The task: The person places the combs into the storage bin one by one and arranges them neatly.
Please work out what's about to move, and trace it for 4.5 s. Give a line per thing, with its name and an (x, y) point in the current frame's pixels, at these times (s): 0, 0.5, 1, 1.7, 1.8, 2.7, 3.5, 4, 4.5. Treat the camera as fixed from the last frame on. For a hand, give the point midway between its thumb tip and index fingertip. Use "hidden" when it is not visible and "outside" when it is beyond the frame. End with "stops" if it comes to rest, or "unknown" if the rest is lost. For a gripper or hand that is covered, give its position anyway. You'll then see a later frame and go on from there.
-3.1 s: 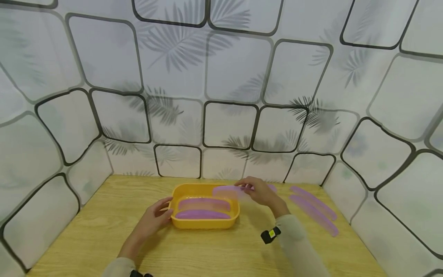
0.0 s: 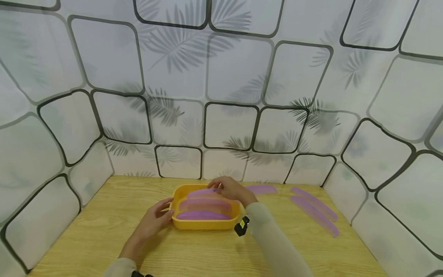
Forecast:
right hand: (213, 189) (207, 192) (205, 194) (205, 195) (205, 195) (205, 196) (218, 183) (235, 184) (242, 187)

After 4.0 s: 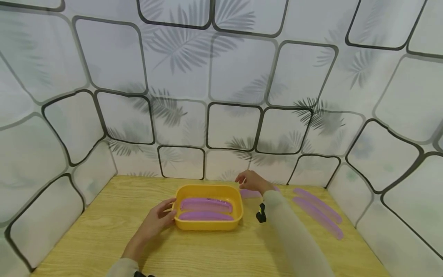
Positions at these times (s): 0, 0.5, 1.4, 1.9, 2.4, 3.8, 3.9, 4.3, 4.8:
right hand: (238, 184) (245, 188) (256, 190) (256, 193) (258, 192) (255, 187) stops

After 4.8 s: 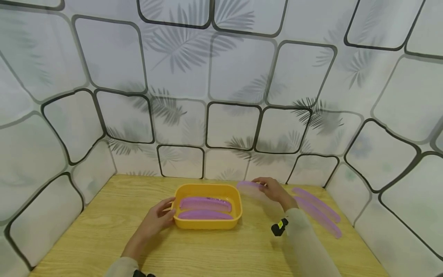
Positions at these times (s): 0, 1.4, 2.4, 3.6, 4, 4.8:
translucent purple comb: (256, 188) (249, 186) (235, 190) (221, 194) (217, 195) (208, 197)
right hand: (255, 184) (248, 181) (236, 185) (221, 189) (216, 190) (207, 192)

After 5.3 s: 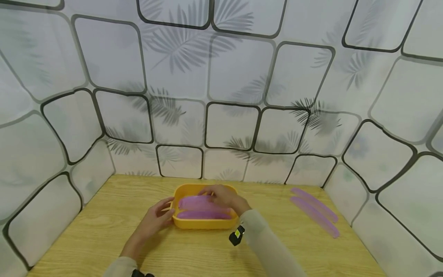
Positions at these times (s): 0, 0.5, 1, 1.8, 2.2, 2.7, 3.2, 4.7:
translucent purple comb: (205, 203) (205, 209) (205, 211) stops
right hand: (204, 197) (202, 202) (202, 204) (201, 206) (202, 206) (203, 205) (211, 202) (247, 212)

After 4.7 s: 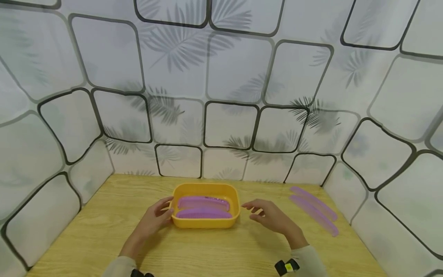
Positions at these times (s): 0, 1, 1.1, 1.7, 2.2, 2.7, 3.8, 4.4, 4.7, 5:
right hand: (246, 211) (270, 216) (272, 214) (295, 210) (310, 212) (321, 213) (322, 223) stops

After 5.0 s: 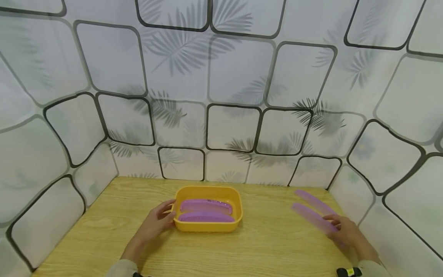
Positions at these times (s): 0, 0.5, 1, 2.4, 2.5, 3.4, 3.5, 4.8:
translucent purple comb: (316, 220) (316, 221) (314, 221) (307, 218) (306, 217) (303, 217) (301, 216) (280, 209)
right hand: (325, 225) (324, 222) (323, 221) (313, 217) (313, 217) (308, 215) (307, 215) (289, 206)

